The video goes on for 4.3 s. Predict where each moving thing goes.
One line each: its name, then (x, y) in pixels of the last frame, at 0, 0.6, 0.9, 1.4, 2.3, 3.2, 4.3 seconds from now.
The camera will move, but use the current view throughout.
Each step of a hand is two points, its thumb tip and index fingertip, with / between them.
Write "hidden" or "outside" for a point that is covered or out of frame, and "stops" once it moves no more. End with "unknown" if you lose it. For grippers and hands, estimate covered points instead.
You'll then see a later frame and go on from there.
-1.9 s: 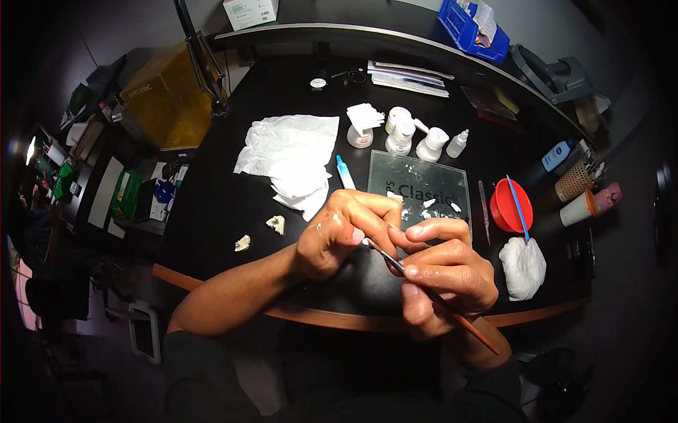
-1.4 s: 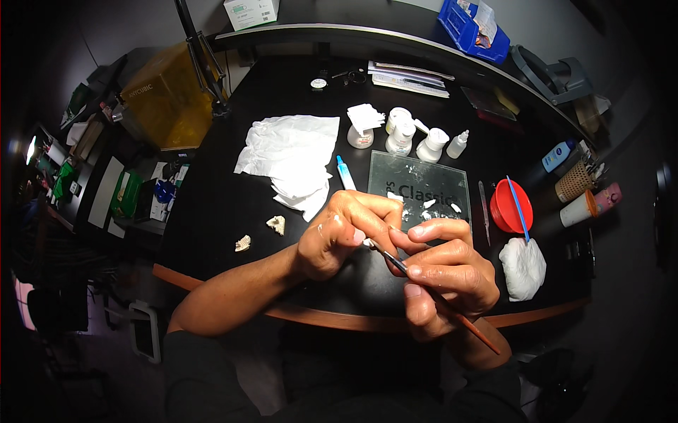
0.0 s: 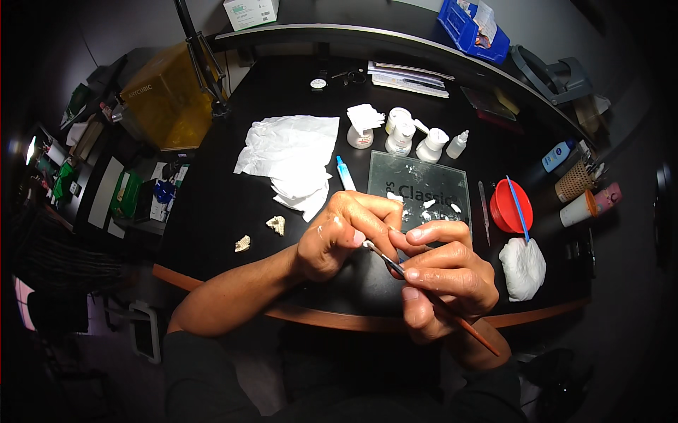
thin brush with orange-brown handle: (434, 298) (436, 298) (438, 296) (438, 296) (447, 282) (443, 294) (427, 303)
right hand: (399, 279)/(409, 273) (402, 277)/(410, 272) (403, 278)/(413, 271) (406, 276)/(415, 270) (417, 270)/(419, 261) (425, 271)/(426, 264) (395, 281)/(406, 276)

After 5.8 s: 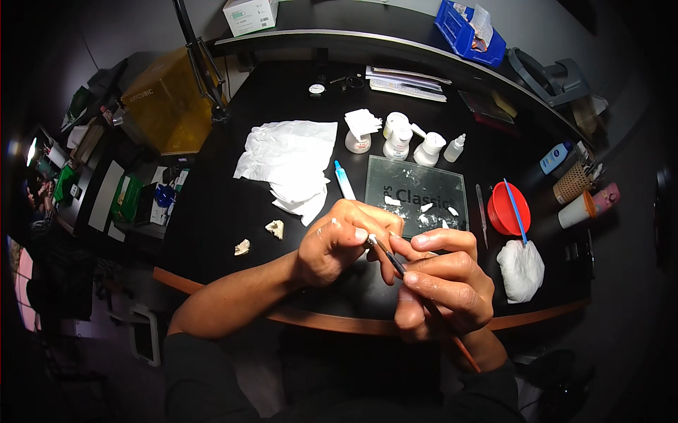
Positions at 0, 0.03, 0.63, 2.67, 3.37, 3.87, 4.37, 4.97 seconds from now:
thin brush with orange-brown handle: (426, 304) (426, 303) (423, 303) hidden (479, 257) (478, 252) (477, 253) (475, 267)
small white dental crown on a metal holder: (372, 238) (371, 238) (372, 237) (383, 228) (398, 235) (401, 240) (399, 240) (397, 231)
left hand: (354, 240)/(387, 273) (355, 239)/(388, 273) (354, 237)/(385, 272) (363, 229)/(388, 269) (384, 228)/(388, 271) (387, 228)/(399, 268) (388, 227)/(396, 270) (378, 229)/(410, 258)

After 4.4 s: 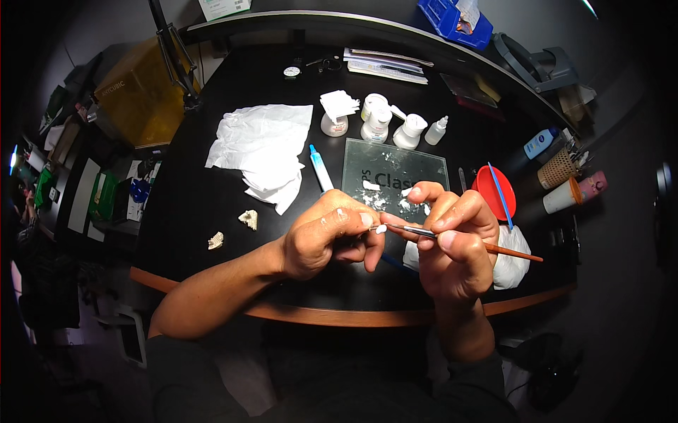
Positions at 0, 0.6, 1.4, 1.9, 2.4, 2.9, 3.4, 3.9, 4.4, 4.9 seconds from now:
thin brush with orange-brown handle: (466, 242) (464, 257) (447, 273) (443, 289) (486, 241) (472, 253) (469, 253) (475, 262) (449, 248) (445, 267)
small white dental crown on a metal holder: (380, 228) (378, 219) (398, 195) (372, 209) (334, 204) (332, 202) (338, 205) (352, 209) (355, 210) (359, 213)
left hand: (368, 215)/(378, 260) (358, 218)/(393, 247) (390, 204)/(412, 231) (353, 209)/(371, 250) (322, 204)/(339, 258) (322, 200)/(345, 250) (328, 204)/(349, 252) (334, 204)/(350, 251) (334, 205)/(376, 240) (336, 210)/(383, 236)
right hand: (445, 235)/(443, 226) (442, 244)/(444, 231) (425, 242)/(436, 232) (420, 271)/(429, 261) (462, 226)/(464, 215) (445, 232)/(448, 231) (442, 232)/(445, 230) (449, 242)/(453, 234) (417, 241)/(422, 227) (413, 250)/(417, 240)

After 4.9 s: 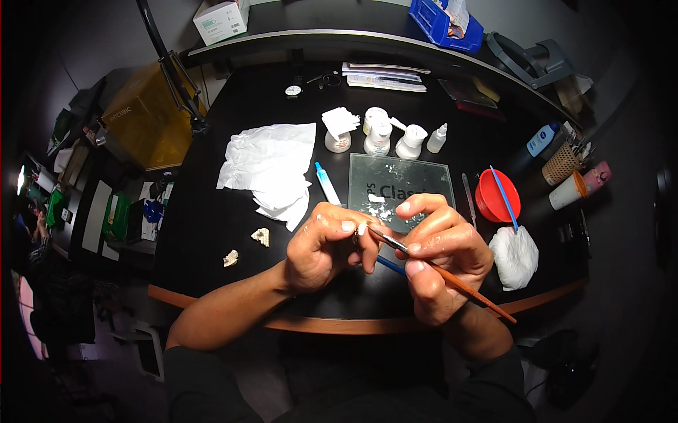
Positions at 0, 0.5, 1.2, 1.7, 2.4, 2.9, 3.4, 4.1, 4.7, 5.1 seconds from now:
thin brush with orange-brown handle: (444, 274) (433, 294) (444, 278) (428, 293) (490, 247) (486, 246) (484, 246) (461, 277) (412, 297) (411, 298)
left hand: (340, 226)/(387, 247) (340, 241)/(373, 270) (342, 236)/(371, 271) (342, 240)/(372, 268) (336, 230)/(367, 260) (336, 233)/(365, 263) (338, 236)/(366, 265) (330, 232)/(368, 263) (334, 237)/(372, 263) (336, 236)/(373, 262)
right hand: (414, 260)/(416, 251) (406, 272)/(412, 265) (415, 264)/(416, 254) (395, 276)/(404, 269) (461, 230)/(462, 229) (459, 231)/(458, 231) (456, 231)/(455, 231) (427, 260)/(434, 247) (381, 274)/(391, 266) (381, 274)/(389, 268)

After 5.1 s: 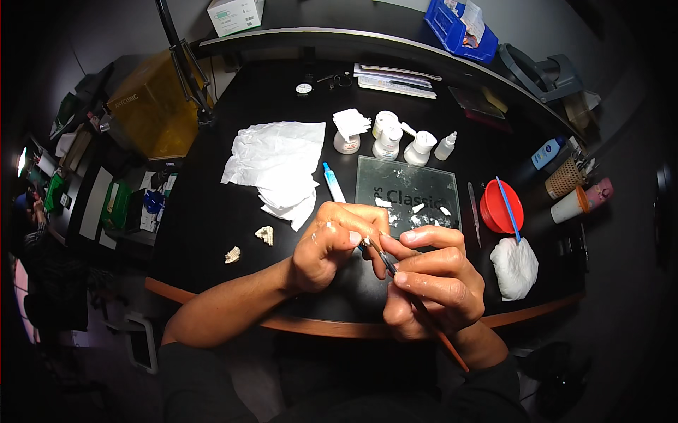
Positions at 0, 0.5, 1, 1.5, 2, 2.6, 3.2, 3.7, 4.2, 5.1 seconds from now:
small white dental crown on a metal holder: (367, 241) (368, 243) (368, 243) (367, 243) (368, 243) (367, 244) (367, 245) (368, 245) (367, 245) (356, 251)

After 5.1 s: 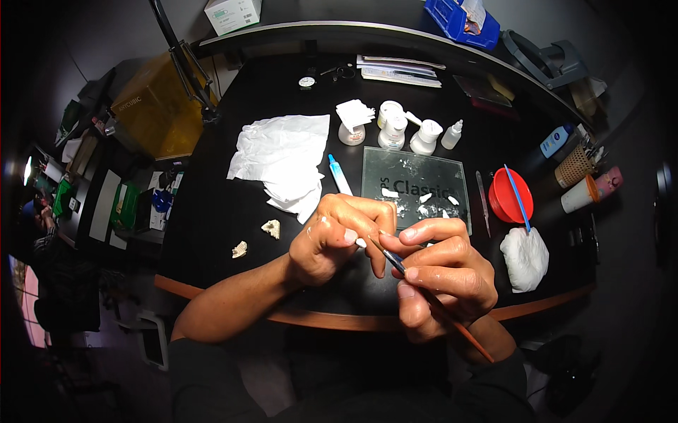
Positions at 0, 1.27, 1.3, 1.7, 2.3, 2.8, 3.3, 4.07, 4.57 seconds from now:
thin brush with orange-brown handle: (432, 300) (418, 307) (419, 308) (418, 306) (422, 302) stops
right hand: (396, 278)/(409, 273) (383, 292)/(391, 284) (384, 291)/(392, 284) (383, 289)/(391, 281) (390, 284)/(398, 277) stops

